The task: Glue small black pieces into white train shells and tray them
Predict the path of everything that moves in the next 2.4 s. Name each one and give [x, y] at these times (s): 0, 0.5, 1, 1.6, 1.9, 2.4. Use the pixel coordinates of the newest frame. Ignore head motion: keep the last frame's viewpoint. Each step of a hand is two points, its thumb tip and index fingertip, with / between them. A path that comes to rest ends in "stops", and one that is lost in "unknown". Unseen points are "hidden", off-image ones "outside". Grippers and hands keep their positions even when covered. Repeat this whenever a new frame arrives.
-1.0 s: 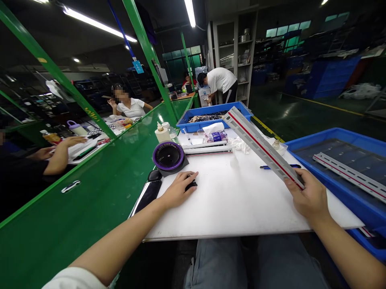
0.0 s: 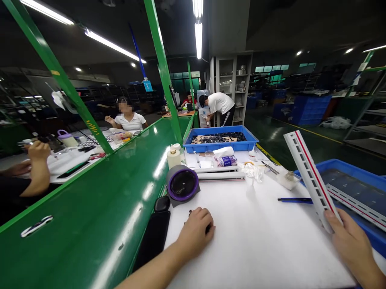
white train shell with red stripe: [314, 181] [291, 179] [292, 180] [286, 184] [286, 186] [301, 186]
bunch of small black plastic pieces: [207, 227] [208, 227] [209, 227] [211, 229] [211, 219] [211, 199]
left hand: [211, 225]/[211, 228] [212, 223]/[212, 226] [212, 223]/[210, 229] [212, 225]/[209, 231] [215, 231]/[211, 233] [213, 178]/[207, 189]
right hand: [325, 208]/[323, 211] [314, 212]/[311, 205] [323, 216]/[312, 205] [316, 216]/[305, 207] [314, 214]/[303, 206] [329, 214]/[313, 206]

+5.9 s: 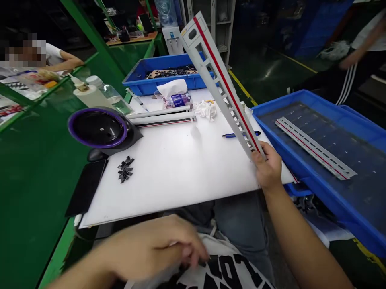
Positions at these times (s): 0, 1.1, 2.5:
white train shell with red stripe: [224, 90] [233, 120] hidden
left hand: [193, 229]/[199, 235] [211, 225]/[210, 225] [132, 172]/[134, 160]

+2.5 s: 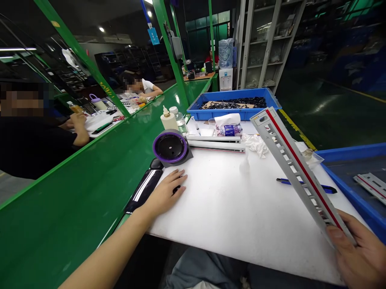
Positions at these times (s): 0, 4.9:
bunch of small black plastic pieces: [177, 188] [206, 148]
left hand: [184, 188]/[187, 177] [203, 134]/[208, 136]

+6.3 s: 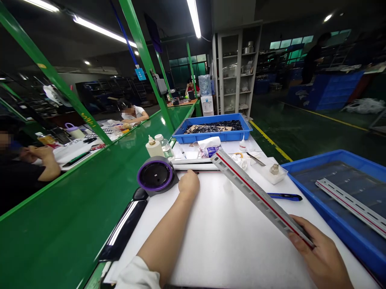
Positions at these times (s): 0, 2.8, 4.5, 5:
white train shell with red stripe: [261, 197] [259, 198] [288, 184] [278, 186]
left hand: [198, 175]/[192, 175] [194, 179]/[193, 175] [184, 66]/[185, 65] [176, 229]/[170, 202]
right hand: [288, 232]/[285, 217] [285, 228]/[283, 216] [307, 226]/[300, 217] [300, 227]/[296, 216]

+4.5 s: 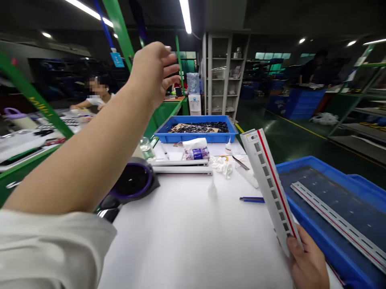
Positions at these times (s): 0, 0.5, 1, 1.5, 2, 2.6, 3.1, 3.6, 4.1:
white train shell with red stripe: [271, 191] [262, 193] [258, 193] [261, 190] [265, 191] [283, 180] [295, 181] [299, 180] [307, 180]
left hand: [170, 58]/[171, 57] [152, 246]/[146, 214] [185, 273]/[189, 221] outside/[218, 275] outside [228, 266]/[213, 226] [195, 216]/[180, 197] [220, 235]/[206, 207] [265, 268]/[243, 224]
right hand: [287, 234]/[280, 224] [282, 235]/[277, 223] [281, 235]/[276, 222] [281, 233]/[276, 222] [282, 233]/[277, 222] [300, 235]/[289, 222] [309, 237]/[290, 222] [314, 240]/[293, 224] [320, 239]/[294, 222]

